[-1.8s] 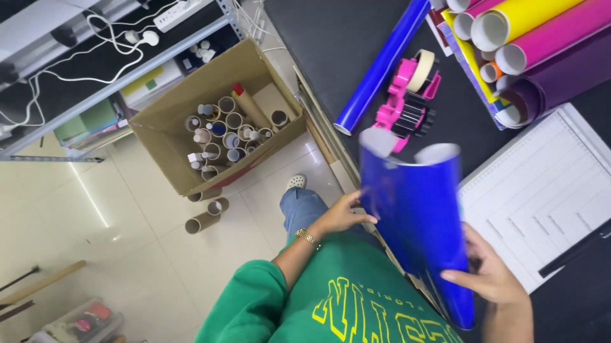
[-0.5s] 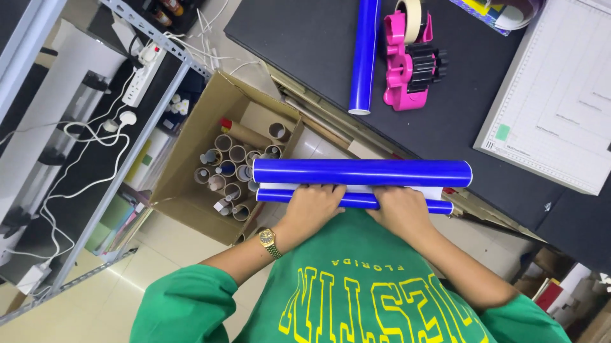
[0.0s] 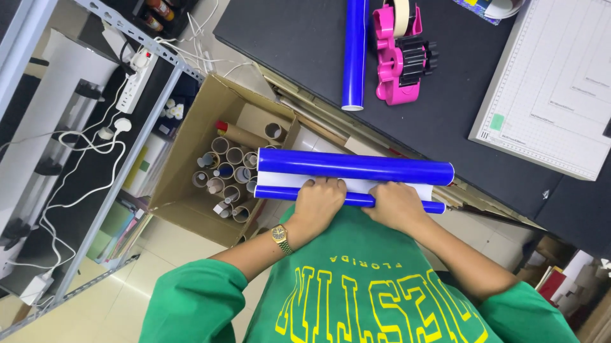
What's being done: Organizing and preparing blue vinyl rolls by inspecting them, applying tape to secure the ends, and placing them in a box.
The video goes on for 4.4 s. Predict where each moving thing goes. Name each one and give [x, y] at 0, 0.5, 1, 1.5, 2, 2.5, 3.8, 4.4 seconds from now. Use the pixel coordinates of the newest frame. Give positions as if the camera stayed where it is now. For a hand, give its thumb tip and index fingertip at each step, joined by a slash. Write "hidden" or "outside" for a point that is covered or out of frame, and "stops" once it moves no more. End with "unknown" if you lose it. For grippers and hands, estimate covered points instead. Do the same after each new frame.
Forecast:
blue vinyl roll: [353, 179] [364, 175] [358, 178] [356, 175] [351, 172] [360, 168] [361, 157] [356, 152]
left hand: [335, 189]/[336, 193] [345, 184]/[346, 190] [346, 186]/[347, 193] [346, 181]/[346, 184] [343, 179]/[342, 182] [347, 168]/[350, 173] [355, 157]/[354, 156] [355, 148]/[353, 153]
right hand: [369, 211]/[375, 203] [368, 204]/[371, 195] [363, 203]/[365, 191] [362, 197]/[366, 187] [364, 191]/[364, 180] [364, 190]/[368, 181] [368, 170]/[371, 164] [364, 163]/[370, 157]

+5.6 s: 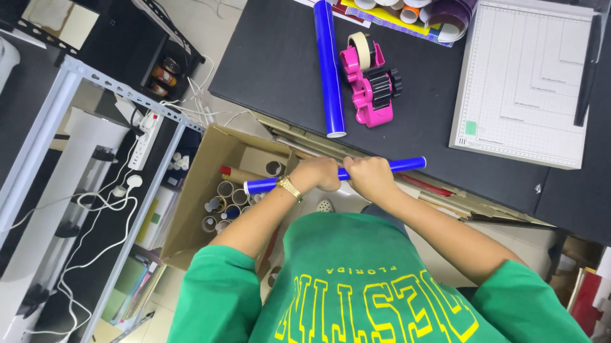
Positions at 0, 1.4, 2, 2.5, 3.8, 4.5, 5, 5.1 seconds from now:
blue vinyl roll: [336, 175] [351, 132] [306, 134] [344, 178] [300, 132] [318, 122] [330, 115] [331, 114]
piece of masking tape: hidden hidden hidden hidden [376, 102] [359, 103] [351, 95] [353, 96]
left hand: [341, 180]/[329, 178] [280, 55]/[310, 13] [301, 93]/[300, 120] [314, 112]/[311, 92] [315, 113]/[315, 125] [331, 108]/[332, 120] [345, 111]/[339, 127] [347, 111]/[340, 125]
right hand: [354, 175]/[352, 168] [340, 187]/[365, 190] [339, 165]/[344, 160] [381, 179]/[378, 170] [381, 61]/[389, 80] [360, 92]/[360, 89] [351, 84]/[362, 56] [351, 82]/[364, 55]

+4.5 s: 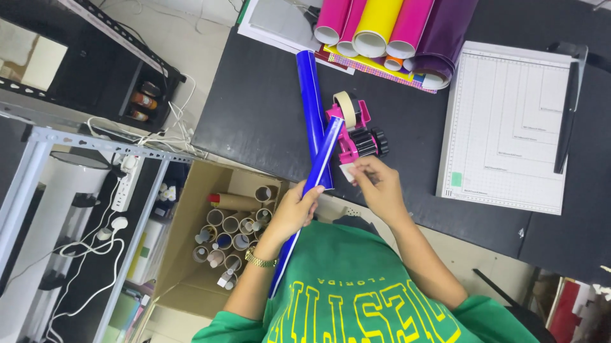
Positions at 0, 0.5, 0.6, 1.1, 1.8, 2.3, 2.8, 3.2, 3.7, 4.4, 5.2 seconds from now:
blue vinyl roll: [308, 200] [321, 198] [322, 198] [325, 193] [323, 202] [332, 212] [291, 173] [318, 180] [339, 167] [342, 161] [338, 155]
piece of masking tape: [348, 172] [340, 171] [343, 172] [342, 168] [342, 167] [352, 174] [273, 119] [312, 125] [343, 113] [348, 107] [350, 103]
piece of masking tape: hidden hidden hidden hidden hidden hidden hidden [363, 183] [335, 230] [336, 223] [324, 224]
left hand: [322, 187]/[323, 196] [336, 193]/[330, 204] [337, 194]/[331, 202] [343, 190]/[328, 185] [336, 191]/[340, 202] [328, 195]/[345, 216] [299, 203]/[314, 197] [317, 226]/[335, 226] [340, 240]/[343, 221] [342, 238]/[342, 218] [331, 234]/[333, 216]
right hand: [350, 171]/[349, 168] [341, 170]/[351, 144] [341, 168]/[353, 143] [339, 159]/[361, 145] [342, 169]/[351, 175] [360, 173]/[346, 156] [383, 170]/[380, 163] [366, 181]/[365, 180] [338, 229]/[334, 200] [333, 221]/[333, 195] [330, 222]/[332, 226]

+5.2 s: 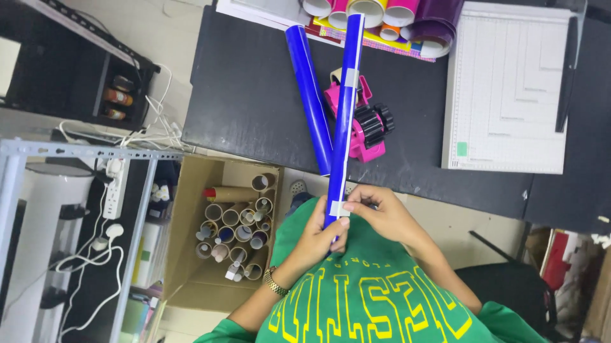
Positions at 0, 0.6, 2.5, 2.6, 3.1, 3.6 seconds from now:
blue vinyl roll: [343, 135] [366, 164] outside outside outside hidden
piece of masking tape: [351, 78] [403, 110] hidden hidden hidden hidden
left hand: [345, 218]/[344, 199] [331, 206]/[332, 243] unknown
right hand: [345, 206]/[347, 210] [341, 219]/[346, 218] [431, 321]/[431, 328] [420, 310]/[418, 310] [443, 279]/[438, 276] [390, 248]/[383, 250]

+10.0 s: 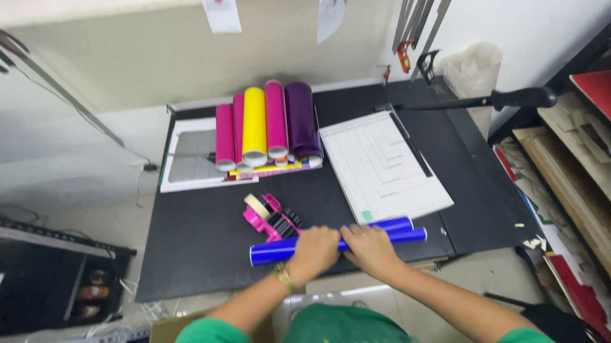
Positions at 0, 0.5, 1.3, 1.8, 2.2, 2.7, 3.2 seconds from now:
blue vinyl roll: [338, 242] [343, 221] [339, 211] [342, 206] [342, 205] [341, 200] [339, 195]
left hand: [333, 242]/[331, 243] [335, 219]/[338, 221] [331, 213]/[331, 214] [333, 206]/[333, 206] [334, 203]/[333, 200] [331, 194]/[332, 192] [330, 188]/[333, 187]
right hand: [348, 252]/[345, 235] [353, 236]/[354, 223] [355, 222]/[351, 208] [353, 213]/[353, 203] [350, 216]/[353, 207] [353, 215]/[354, 208] [355, 209]/[355, 203]

